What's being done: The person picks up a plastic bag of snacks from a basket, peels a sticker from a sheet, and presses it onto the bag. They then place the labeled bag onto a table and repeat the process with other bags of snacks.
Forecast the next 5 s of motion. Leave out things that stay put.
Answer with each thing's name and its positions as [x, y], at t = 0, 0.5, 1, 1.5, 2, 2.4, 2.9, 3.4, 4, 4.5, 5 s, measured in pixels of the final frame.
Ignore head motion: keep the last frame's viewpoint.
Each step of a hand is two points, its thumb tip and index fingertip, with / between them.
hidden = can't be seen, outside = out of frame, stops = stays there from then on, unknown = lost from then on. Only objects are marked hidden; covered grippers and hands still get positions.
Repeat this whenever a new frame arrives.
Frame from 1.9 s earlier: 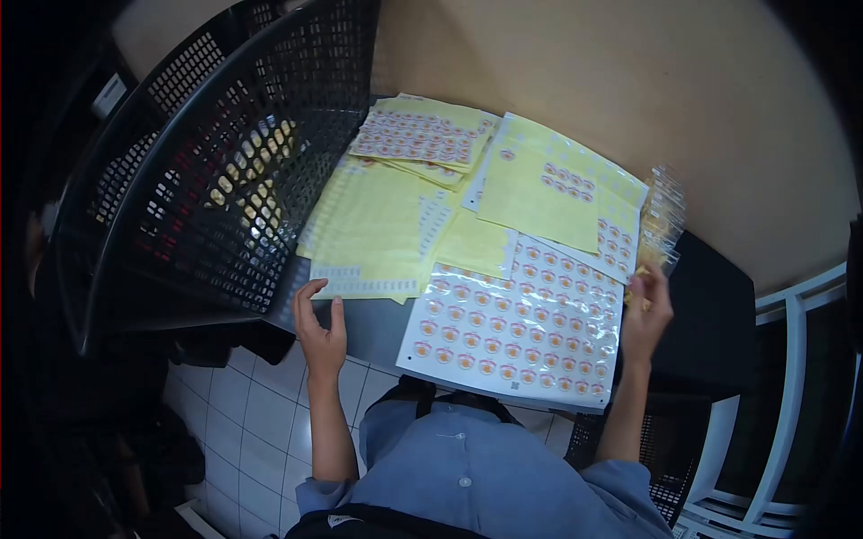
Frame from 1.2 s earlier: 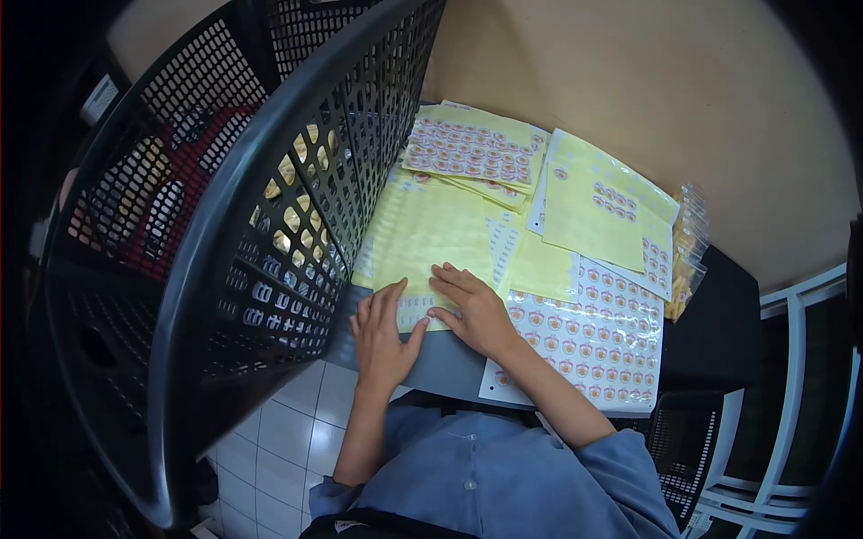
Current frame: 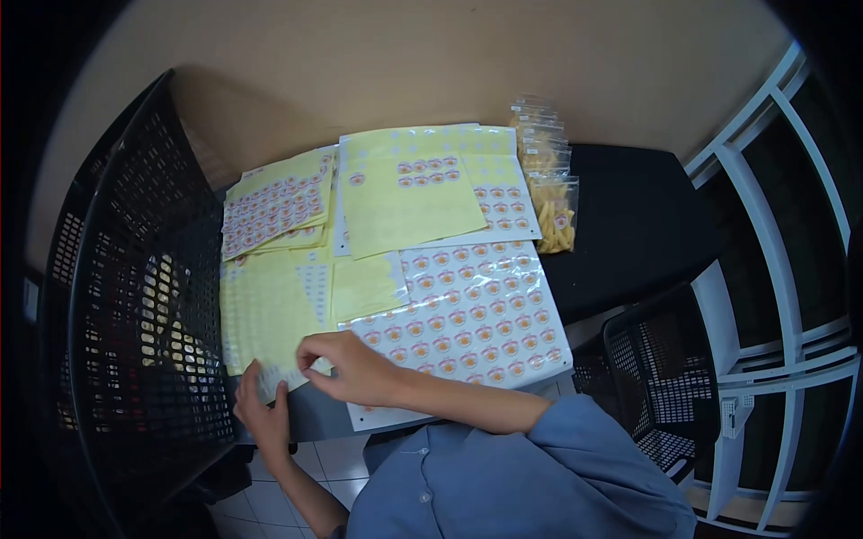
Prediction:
small white rectangular label: [310, 369] [537, 285] [581, 254] [578, 216] [539, 193] [539, 190] [538, 190] [538, 190] [537, 189] [545, 187] [541, 183]
left hand: [279, 387]/[257, 365] [535, 294]/[522, 256] [580, 259]/[553, 217] [565, 218]/[540, 183] [531, 196]/[511, 174] [532, 195]/[511, 171] [538, 192]/[513, 172] [547, 192]/[523, 172] [555, 183]/[528, 158] [522, 244]/[495, 217] [458, 305]/[426, 282]
right hand: [308, 374]/[306, 366] [547, 293]/[544, 283] [589, 262]/[583, 237] [585, 219]/[583, 220] [551, 194]/[552, 196] [550, 192]/[554, 195] [556, 191]/[563, 192] [562, 244]/[582, 216] [567, 240]/[583, 218] [568, 240]/[573, 212] [562, 238]/[572, 203]

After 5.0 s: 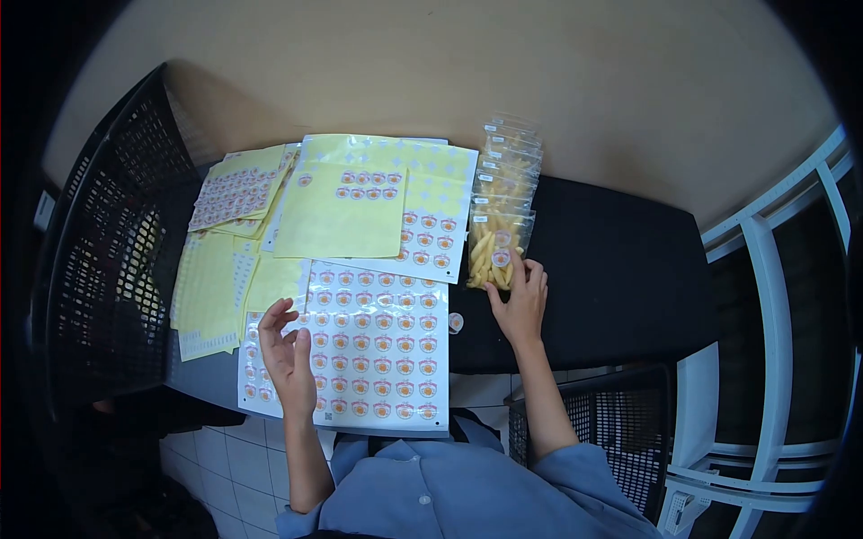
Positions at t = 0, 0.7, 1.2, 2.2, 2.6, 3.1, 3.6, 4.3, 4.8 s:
clear zip bag of yellow snack sticks: [498, 249] [479, 257] stops
clear zip bag of yellow snack sticks: hidden hidden [52, 311] [143, 244] [103, 205] hidden [186, 257] [228, 358] [212, 359]
left hand: [305, 331]/[283, 302] [217, 384]/[190, 369] [95, 427]/[79, 423] [103, 368]/[94, 354] [116, 375]/[112, 360] [137, 391]/[140, 376] [186, 391]/[152, 367] [165, 342]/[161, 328] [154, 342]/[130, 314]
right hand: [493, 286]/[512, 249] [511, 293]/[528, 278] unknown

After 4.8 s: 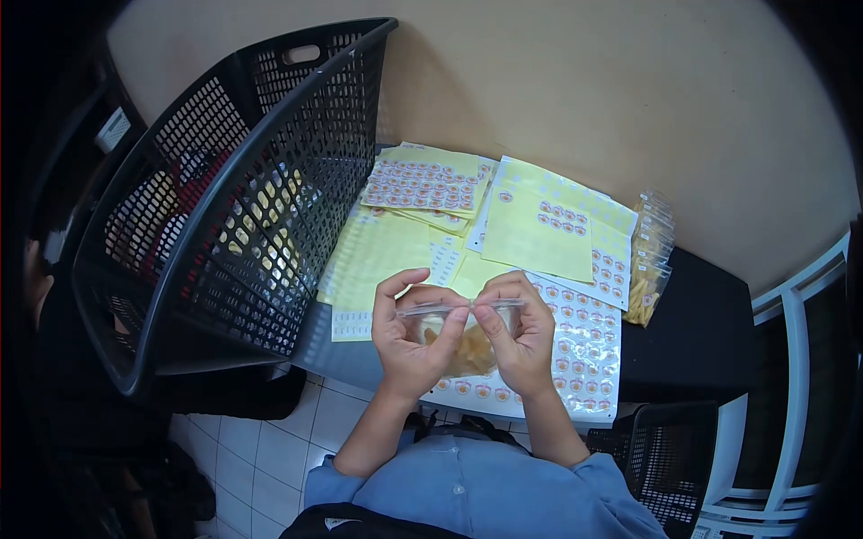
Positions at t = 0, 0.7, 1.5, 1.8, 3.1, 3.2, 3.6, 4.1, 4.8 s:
clear zip bag of yellow snack sticks: [467, 342] [457, 340] [481, 344] [479, 342] [438, 333] [436, 335] [423, 325] [386, 352] [351, 430]
left hand: [464, 312]/[426, 271] [455, 304]/[416, 274] [485, 315]/[442, 275] [475, 316]/[427, 267] [416, 323]/[335, 256] [412, 322]/[328, 255] [388, 316]/[309, 258] [334, 356]/[264, 306] [302, 386]/[297, 367]
right hand: [473, 310]/[479, 305] [468, 302]/[474, 298] [508, 314]/[507, 312] [520, 316]/[516, 313] [446, 320]/[455, 287] [444, 320]/[454, 294] [441, 309]/[447, 287] [409, 348]/[421, 327] [364, 326]/[366, 296]

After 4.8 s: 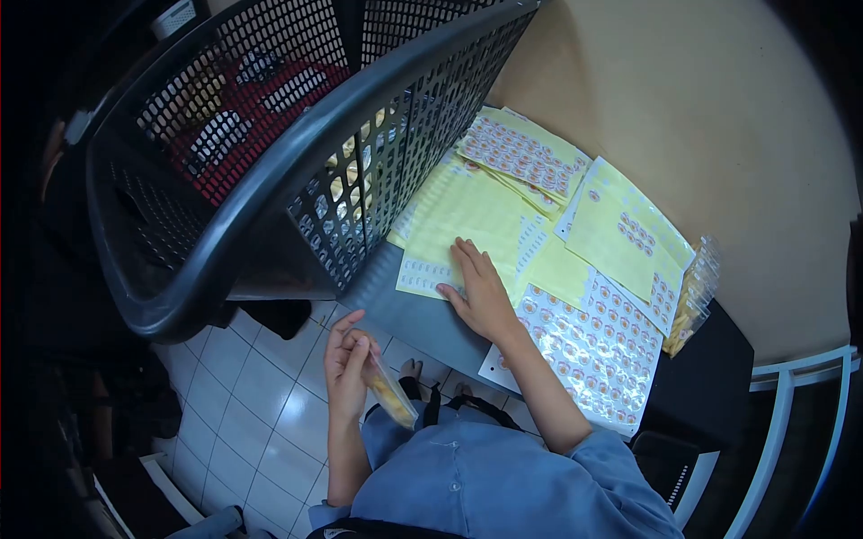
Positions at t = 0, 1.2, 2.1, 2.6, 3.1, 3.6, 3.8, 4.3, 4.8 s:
clear zip bag of yellow snack sticks: [388, 392] [453, 358] [557, 342] [555, 349] [549, 340] [551, 340] [556, 342] [566, 351] [587, 357]
small white rectangular label: hidden hidden [620, 339] [584, 311] [576, 302] [578, 302] hidden hidden hidden
left hand: [363, 336]/[358, 312] [415, 302]/[407, 273] [554, 322]/[559, 297] [561, 334]/[570, 304] [561, 332]/[565, 301] [562, 333]/[569, 300] [566, 336]/[573, 299] [569, 342]/[579, 305] [571, 332]/[572, 339]
right hand: [445, 283]/[455, 251] [504, 297]/[516, 260] [628, 345]/[637, 351] [593, 330]/[586, 307] [582, 308]/[608, 259] [579, 306]/[605, 259] [577, 307]/[610, 260] [580, 320]/[624, 273] [602, 348]/[637, 309]

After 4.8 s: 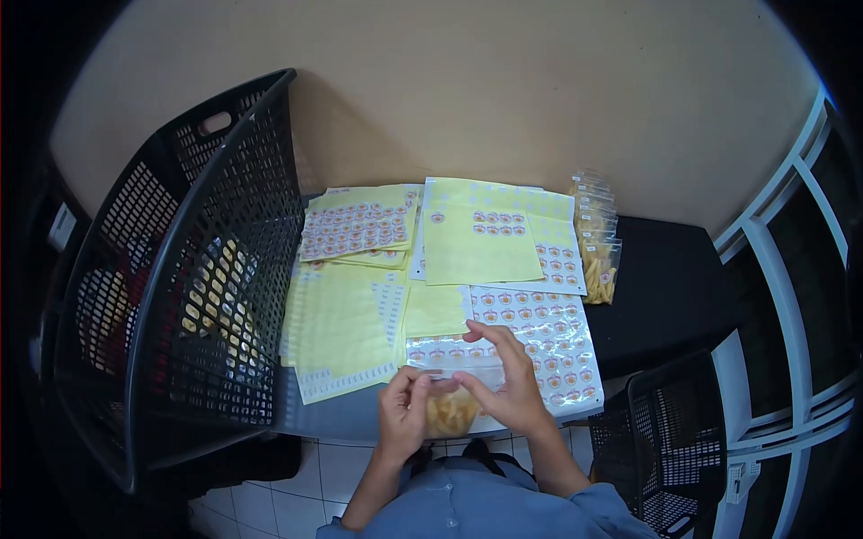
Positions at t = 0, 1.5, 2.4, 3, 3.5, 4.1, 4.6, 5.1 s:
clear zip bag of yellow snack sticks: [449, 392] [451, 315] [449, 308] [463, 297] [436, 314] [437, 315] [438, 316] [445, 316]
round pink and orange logo sticker: [437, 217] [434, 214] [485, 208] [483, 296] [471, 325] [450, 321] stops
left hand: [424, 378]/[434, 380] [470, 262]/[433, 256] [452, 241]/[424, 251] [427, 304]/[430, 288] [432, 356]/[413, 310] unknown
right hand: [458, 378]/[470, 325] [443, 216]/[440, 215] [473, 209]/[477, 202] [495, 296]/[478, 272] [482, 332]/[487, 324] [469, 329]/[469, 323] [475, 338]/[466, 328] [480, 350]/[466, 336]

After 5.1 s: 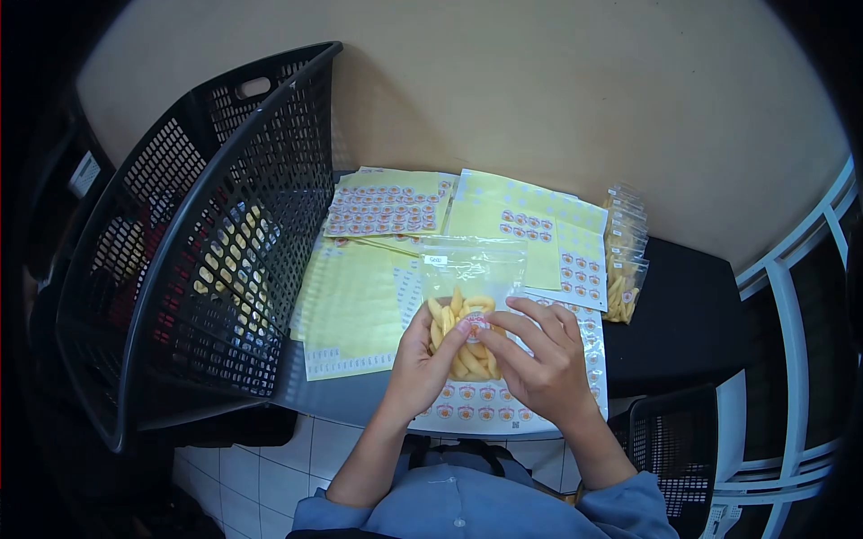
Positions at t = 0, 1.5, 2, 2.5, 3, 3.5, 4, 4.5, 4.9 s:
clear zip bag of yellow snack sticks: [468, 314] [543, 321] [543, 316] [485, 292] [444, 263] [473, 238] [470, 238] [470, 240] [495, 230]
small white rectangular label: [436, 260] [505, 281] [507, 278] [443, 255] hidden hidden hidden hidden hidden
round pink and orange logo sticker: [473, 325] [554, 343] [634, 332] [604, 343] hidden hidden hidden hidden hidden
round pink and orange logo sticker: hidden [510, 216] [510, 216] [510, 216] [510, 216] [510, 216] [508, 212] [514, 201] [546, 180]
left hand: [468, 326]/[465, 301] [530, 334]/[530, 314] [540, 331]/[530, 308] [465, 293]/[471, 281] [430, 248]/[457, 249] [465, 228]/[486, 234] [460, 231]/[487, 237] [461, 229]/[486, 237] [478, 226]/[495, 229]
right hand: [498, 354]/[487, 338] [558, 354]/[571, 331] [638, 335]/[638, 331] [598, 341]/[603, 332] [624, 312]/[625, 306] [514, 220]/[512, 216] [512, 211]/[514, 211] [518, 203]/[520, 200] [547, 180]/[546, 180]

